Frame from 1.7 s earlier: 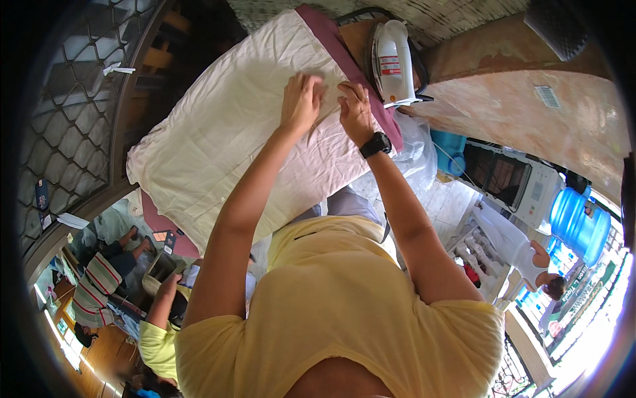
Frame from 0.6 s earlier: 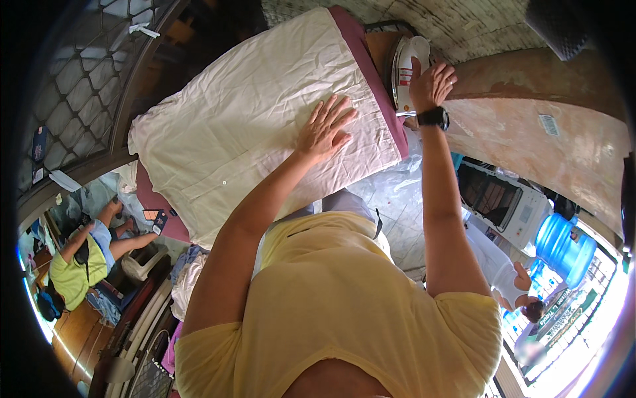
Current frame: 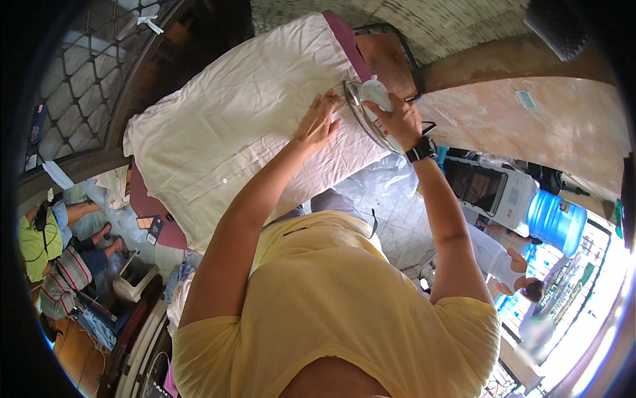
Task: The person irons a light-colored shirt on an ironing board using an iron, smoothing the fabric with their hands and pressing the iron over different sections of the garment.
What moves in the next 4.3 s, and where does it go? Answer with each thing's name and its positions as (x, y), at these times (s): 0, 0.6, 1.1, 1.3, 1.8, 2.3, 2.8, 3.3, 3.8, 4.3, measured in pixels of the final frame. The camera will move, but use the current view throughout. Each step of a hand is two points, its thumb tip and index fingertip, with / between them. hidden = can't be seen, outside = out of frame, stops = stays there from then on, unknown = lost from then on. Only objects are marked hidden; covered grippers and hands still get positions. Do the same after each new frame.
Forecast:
pale pink shirt: (260, 127) (251, 132) (246, 139) (247, 136) (249, 135) (250, 135) stops
white electric iron: (376, 112) (362, 94) (364, 92) (371, 95) (365, 97) (329, 113) (257, 152) (313, 121) (298, 127) (343, 98)
left hand: (339, 119)/(341, 101) (301, 115)/(297, 106) (200, 199)/(190, 203) (194, 194)/(185, 199) (173, 193)/(172, 200) (176, 193)/(176, 200) stops
right hand: (366, 105)/(387, 102) (352, 81)/(374, 80) (354, 81)/(375, 75) (368, 98)/(376, 81) (370, 109)/(373, 86) (331, 131)/(324, 105) (245, 161)/(260, 152) (311, 119)/(317, 117) (289, 140)/(305, 123) (333, 84)/(354, 92)

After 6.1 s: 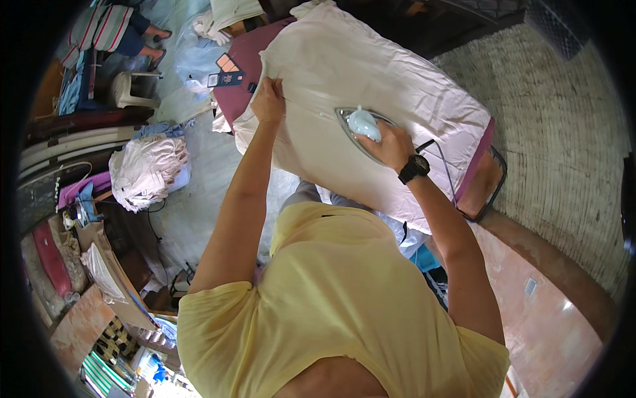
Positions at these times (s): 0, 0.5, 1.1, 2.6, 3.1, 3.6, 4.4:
pale pink shirt: (363, 111) (358, 107) (352, 113) (341, 115) (350, 111) (355, 108) (367, 117)
white electric iron: (371, 133) (329, 132) (299, 127) (289, 104) (290, 118) (366, 140) (417, 164)
left hand: (282, 80)/(273, 85) (284, 79)/(273, 84) (276, 80)/(272, 83) (250, 96)/(250, 90) (269, 85)/(269, 78) (290, 85)/(281, 84) (279, 83)/(272, 84)
right hand: (360, 141)/(377, 130) (318, 115)/(338, 120) (286, 120)/(302, 128) (284, 89)/(300, 96) (284, 108)/(307, 104) (379, 134)/(384, 148) (426, 162)/(427, 166)

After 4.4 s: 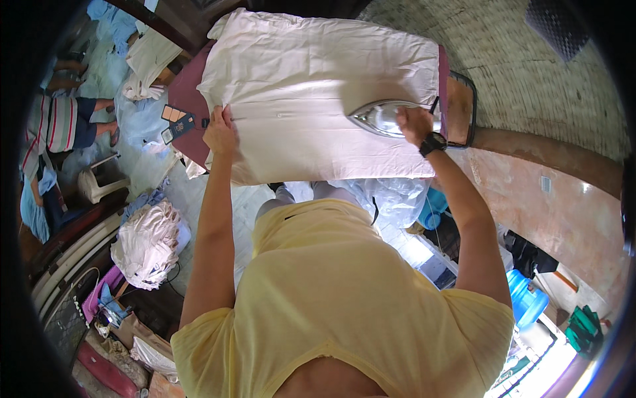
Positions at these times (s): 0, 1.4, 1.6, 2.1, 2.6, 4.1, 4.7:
white electric iron: (390, 118) (394, 118) (404, 120) (357, 118) (328, 136) (395, 136) (404, 129)
left hand: (228, 107)/(222, 111) (226, 108)/(221, 113) (226, 108)/(221, 113) (226, 107)/(215, 112) (228, 106)/(222, 109) (277, 124)/(274, 100) unknown
right hand: (397, 112)/(400, 116) (394, 113)/(397, 118) (409, 114)/(410, 119) (347, 121)/(361, 108) (312, 133)/(326, 128) (421, 116)/(417, 131) (424, 112)/(422, 127)

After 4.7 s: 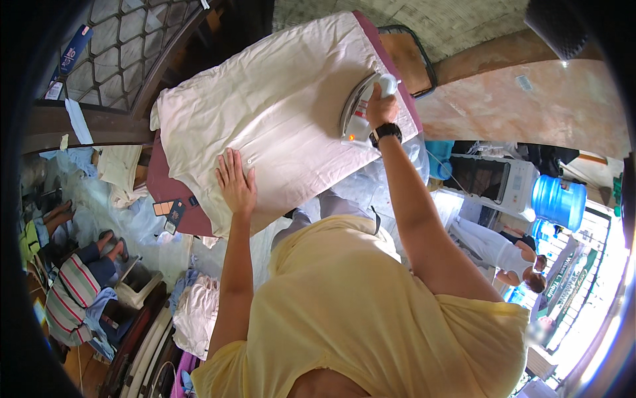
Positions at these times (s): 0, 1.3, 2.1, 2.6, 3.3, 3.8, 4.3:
pale pink shirt: hidden (271, 126) (269, 132) (263, 132) (279, 119) (280, 118) (295, 110)
white electric iron: (366, 107) (278, 158) (237, 213) (223, 218) (368, 111) (375, 100) (419, 62)
right hand: (375, 82)/(382, 96) (283, 159)/(288, 134) (237, 191)/(253, 172) (224, 199)/(233, 173) (380, 83)/(388, 98) (373, 78)/(384, 91) (400, 41)/(409, 42)

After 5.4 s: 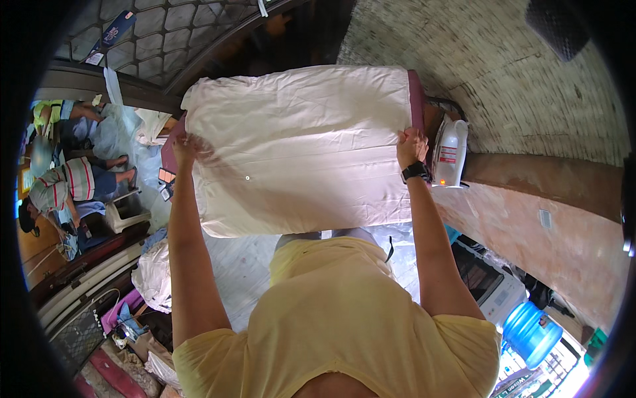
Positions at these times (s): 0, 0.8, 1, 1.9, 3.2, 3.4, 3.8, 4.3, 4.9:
pale pink shirt: (298, 149) (304, 150) (303, 129) (311, 141) (312, 144) (311, 144) (301, 144) (310, 142) (312, 147)
left hand: (195, 135)/(187, 132) (191, 117)/(183, 110) (191, 89)/(187, 81) (210, 202)/(204, 203) (399, 212)/(408, 196) (383, 203)/(389, 190) (205, 169)/(191, 172) (212, 171)/(202, 170) (282, 224)/(275, 212)
right hand: (403, 133)/(410, 133) (417, 113)/(425, 111) (430, 66)/(436, 69) (405, 186)/(414, 191) (417, 192)/(417, 187) (425, 185)/(428, 184) (412, 188)/(420, 191) (423, 193)/(430, 197) (429, 192)/(437, 190)

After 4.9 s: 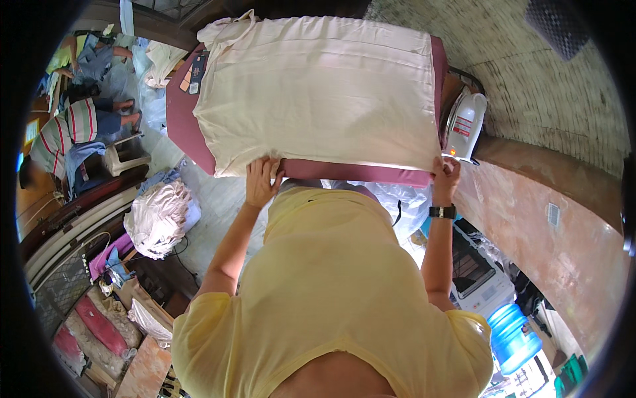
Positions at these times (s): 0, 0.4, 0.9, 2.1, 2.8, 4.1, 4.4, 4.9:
pale pink shirt: (318, 95) (320, 91) (318, 92) (312, 107) (337, 105) (317, 93) (323, 92) (325, 96)
left hand: (277, 170)/(270, 156) (234, 170)/(218, 164) (207, 176)/(212, 169) (215, 201)/(217, 198) (285, 111)/(278, 92) (207, 38)/(208, 32) (219, 42)/(209, 34) (330, 143)/(339, 130)
right hand: (435, 159)/(442, 159) (455, 137)/(451, 120) (477, 125)/(470, 104) (436, 176)/(436, 160) (426, 180)/(435, 179) (440, 38)/(447, 45) (444, 36)/(450, 43) (412, 172)/(419, 168)

